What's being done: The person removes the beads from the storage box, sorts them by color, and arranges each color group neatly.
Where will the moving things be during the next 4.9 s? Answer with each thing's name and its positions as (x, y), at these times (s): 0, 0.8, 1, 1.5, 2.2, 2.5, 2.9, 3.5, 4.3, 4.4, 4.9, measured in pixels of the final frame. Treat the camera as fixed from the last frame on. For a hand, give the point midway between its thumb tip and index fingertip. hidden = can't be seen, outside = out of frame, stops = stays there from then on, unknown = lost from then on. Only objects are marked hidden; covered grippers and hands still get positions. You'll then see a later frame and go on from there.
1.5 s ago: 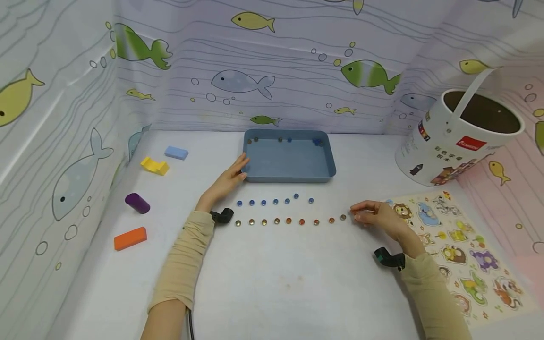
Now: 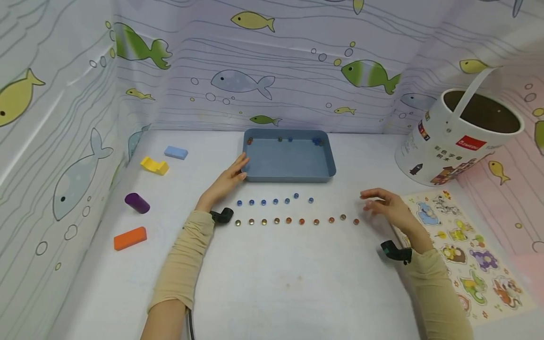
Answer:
smoky amber glass bead: hidden hidden hidden hidden (301, 143) (305, 141) (317, 137) (341, 152) (370, 210) (369, 213) (366, 221)
right hand: (359, 198) (312, 138) (309, 136) (304, 137) (298, 144) (302, 137) (316, 130) (337, 148) (365, 210) (364, 214) (361, 222)

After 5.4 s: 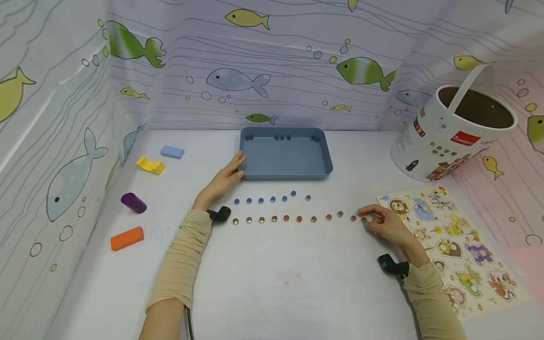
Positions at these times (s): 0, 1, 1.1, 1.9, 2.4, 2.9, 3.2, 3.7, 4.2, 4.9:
blue glass bead: hidden hidden hidden hidden hidden (290, 139) (295, 146) (300, 145) (312, 153) (316, 192)
right hand: (358, 220) (308, 131) (306, 131) (297, 133) (289, 132) (287, 142) (290, 147) (296, 146) (308, 154) (313, 193)

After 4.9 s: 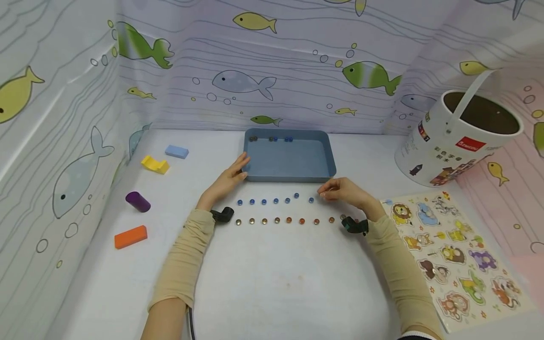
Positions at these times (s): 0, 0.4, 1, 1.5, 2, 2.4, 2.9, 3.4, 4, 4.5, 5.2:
blue glass bead: (291, 139) (291, 139) (291, 139) (291, 139) (291, 139) (291, 139) (291, 139) (291, 139) (290, 143) (303, 142) (328, 170)
right hand: (316, 196) (315, 202) (315, 196) (318, 164) (292, 136) (288, 131) (285, 133) (287, 138) (286, 145) (299, 142) (323, 171)

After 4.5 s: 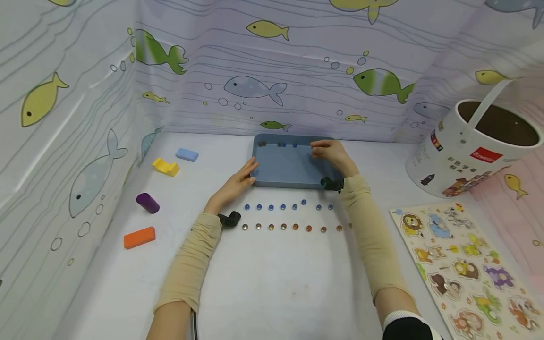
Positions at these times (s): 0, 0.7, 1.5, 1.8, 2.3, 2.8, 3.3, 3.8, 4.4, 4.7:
blue glass bead: (312, 147) (337, 177) (342, 207) stops
right hand: (308, 147) (332, 177) (336, 208) (335, 208) (340, 188) (323, 155) (300, 130) (294, 136) (292, 138) (291, 141)

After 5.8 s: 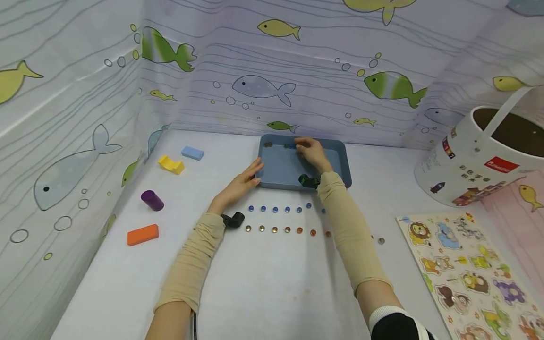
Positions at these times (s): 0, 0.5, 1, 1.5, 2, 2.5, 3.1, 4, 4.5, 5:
blue glass bead: (297, 148) (294, 148) (300, 151) (315, 149) (346, 157) (357, 200) (359, 213) stops
right hand: (291, 143) (292, 150) (297, 151) (312, 149) (344, 157) (354, 200) (352, 215) (362, 178) (324, 145) (292, 131)

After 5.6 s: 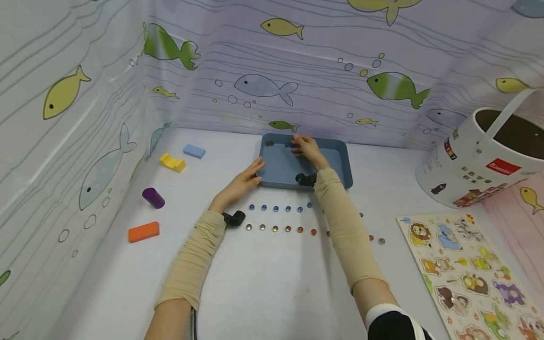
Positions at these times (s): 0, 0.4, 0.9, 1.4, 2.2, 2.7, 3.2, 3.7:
blue glass bead: (292, 145) (291, 145) (295, 147) (313, 144) (340, 153) (365, 169) (370, 206) (375, 217)
right hand: (290, 136) (286, 144) (291, 147) (308, 142) (338, 152) (361, 168) (366, 206) (369, 218)

